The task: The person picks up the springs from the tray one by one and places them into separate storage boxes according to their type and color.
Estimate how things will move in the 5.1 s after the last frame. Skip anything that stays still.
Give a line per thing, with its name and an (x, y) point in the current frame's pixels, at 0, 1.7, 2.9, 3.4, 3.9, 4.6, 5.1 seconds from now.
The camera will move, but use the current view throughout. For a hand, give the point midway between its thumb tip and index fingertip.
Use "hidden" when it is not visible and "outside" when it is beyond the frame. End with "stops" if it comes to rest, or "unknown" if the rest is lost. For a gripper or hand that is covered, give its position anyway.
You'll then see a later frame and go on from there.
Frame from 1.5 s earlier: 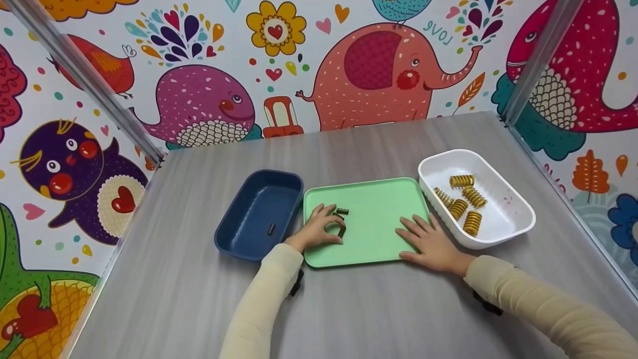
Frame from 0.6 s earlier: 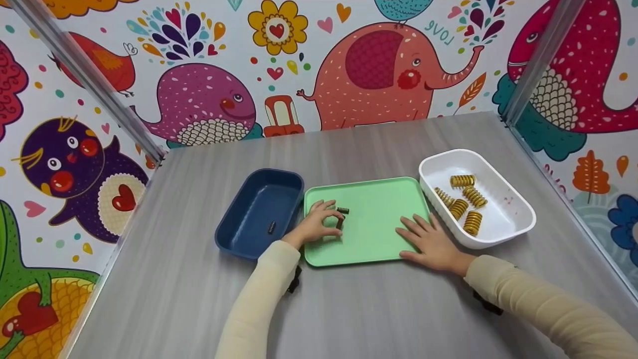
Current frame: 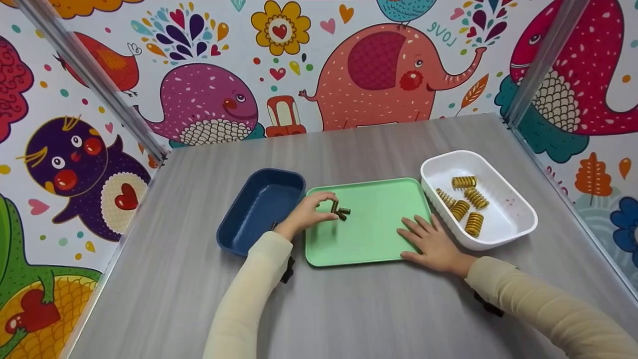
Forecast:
small dark brown spring: (334, 206) (273, 215) (270, 229) stops
left hand: (338, 214) (276, 221) (271, 234) (274, 221) (292, 209) (329, 210) (342, 217)

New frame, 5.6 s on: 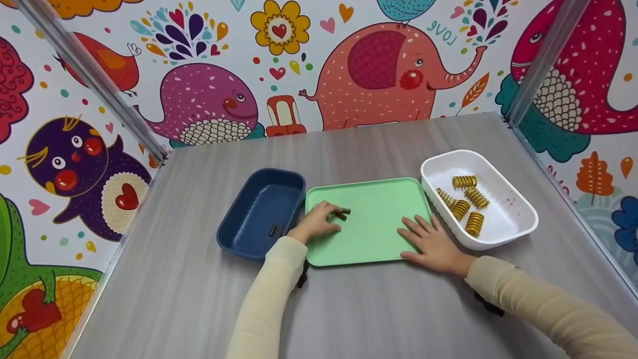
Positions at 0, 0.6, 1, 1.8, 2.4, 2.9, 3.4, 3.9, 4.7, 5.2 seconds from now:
small dark brown spring: (340, 215) (340, 226) (341, 226) (339, 219) (331, 207) (299, 199) (281, 204) (268, 217) (267, 223) hidden
left hand: (342, 224) (343, 230) (343, 234) (340, 226) (331, 214) (301, 206) (283, 212) (269, 224) (267, 229) (270, 219)

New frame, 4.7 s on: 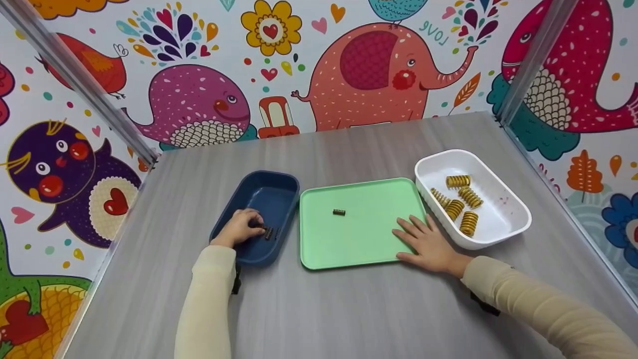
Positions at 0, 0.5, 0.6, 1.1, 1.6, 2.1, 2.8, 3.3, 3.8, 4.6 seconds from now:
left hand: (261, 233) (264, 223) (265, 221) (271, 216) (291, 209) (322, 210) (342, 216) (342, 221) stops

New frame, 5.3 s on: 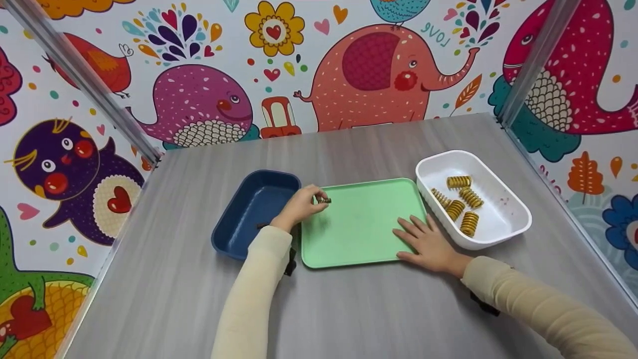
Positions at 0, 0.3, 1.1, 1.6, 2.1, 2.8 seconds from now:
small dark brown spring: (325, 199) (314, 192) (274, 199) (260, 217) (255, 229) (257, 230)
left hand: (327, 208) (316, 201) (277, 207) (262, 225) (256, 237) (259, 237)

